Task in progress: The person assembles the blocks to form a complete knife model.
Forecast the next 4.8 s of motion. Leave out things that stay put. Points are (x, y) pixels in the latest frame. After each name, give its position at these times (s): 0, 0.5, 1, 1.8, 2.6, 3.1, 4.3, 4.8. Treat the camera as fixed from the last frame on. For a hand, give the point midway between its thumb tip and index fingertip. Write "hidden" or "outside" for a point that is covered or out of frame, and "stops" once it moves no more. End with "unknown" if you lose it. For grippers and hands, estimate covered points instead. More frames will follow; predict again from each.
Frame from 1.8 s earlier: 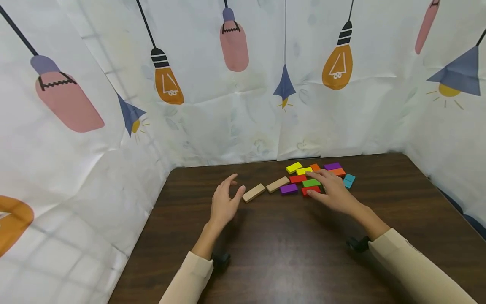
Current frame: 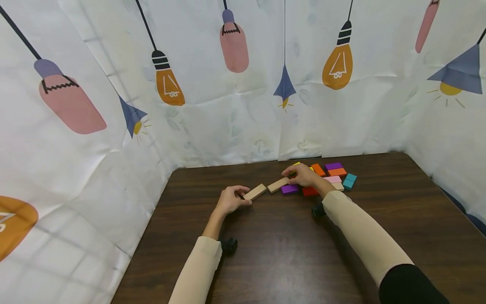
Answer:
long natural wood block: (255, 193) (255, 192) (254, 194) (251, 199) stops
long natural wood block: (279, 185) (279, 185) (280, 183) (289, 185) (288, 204) (284, 201) (276, 201) (275, 200)
right hand: (278, 179) (278, 180) (280, 180) (290, 184) (289, 204) (286, 203) (277, 203) (277, 202)

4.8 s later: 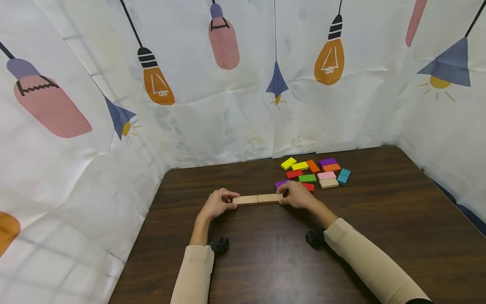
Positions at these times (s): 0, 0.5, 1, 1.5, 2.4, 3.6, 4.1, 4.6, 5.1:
red block: (308, 187) (308, 187) (308, 187) (308, 187) (308, 187) (304, 187) (303, 190) (301, 192) (295, 195)
right hand: (272, 200) (271, 200) (271, 200) (271, 200) (298, 181) (305, 190) (304, 192) (300, 193) (295, 196)

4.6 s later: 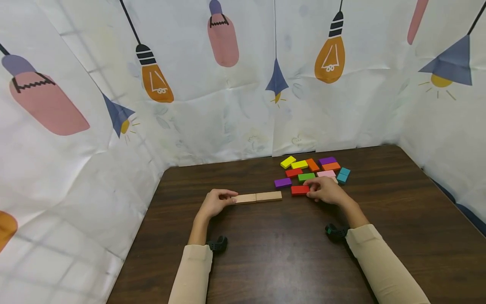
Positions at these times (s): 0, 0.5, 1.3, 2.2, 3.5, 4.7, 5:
red block: (300, 191) (295, 194) (290, 195) stops
right hand: (300, 192) (294, 195) (290, 196) (290, 196) (294, 193) (326, 183) (326, 183)

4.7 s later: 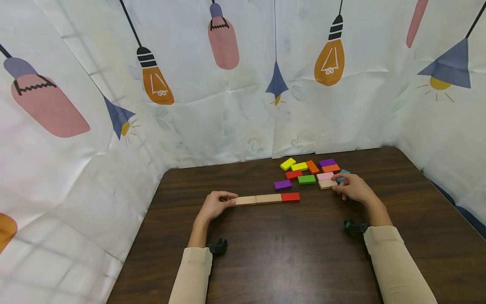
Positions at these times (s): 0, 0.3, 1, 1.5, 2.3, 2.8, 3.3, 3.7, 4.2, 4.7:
short natural wood block: (327, 184) (327, 184) (326, 187) (321, 188) (311, 196) stops
right hand: (326, 185) (326, 184) (325, 190) (320, 190) (309, 198) (306, 199) (306, 198) (306, 197) (306, 197) (316, 187)

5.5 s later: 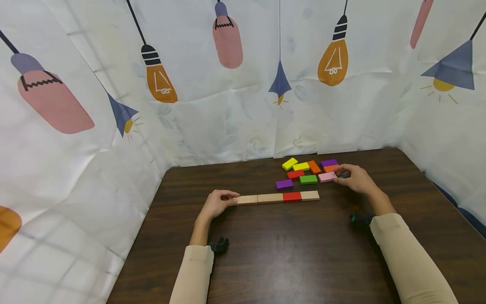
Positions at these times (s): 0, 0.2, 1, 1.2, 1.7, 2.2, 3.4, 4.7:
pink block: (327, 177) (327, 177) (325, 179) (326, 179) (331, 186) (333, 196) (328, 194) (327, 194)
right hand: (329, 176) (329, 176) (325, 179) (326, 179) (332, 188) (333, 198) (329, 196) (328, 196)

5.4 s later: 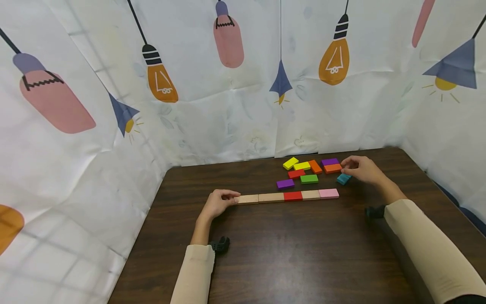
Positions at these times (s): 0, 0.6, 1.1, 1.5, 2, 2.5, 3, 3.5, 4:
orange block: (333, 168) (333, 169) (330, 171) (329, 172) (329, 170) (325, 176) (315, 187) (302, 200) (291, 206)
right hand: (337, 169) (335, 167) (330, 171) (328, 172) (328, 170) (325, 178) (314, 190) (300, 202) (290, 209)

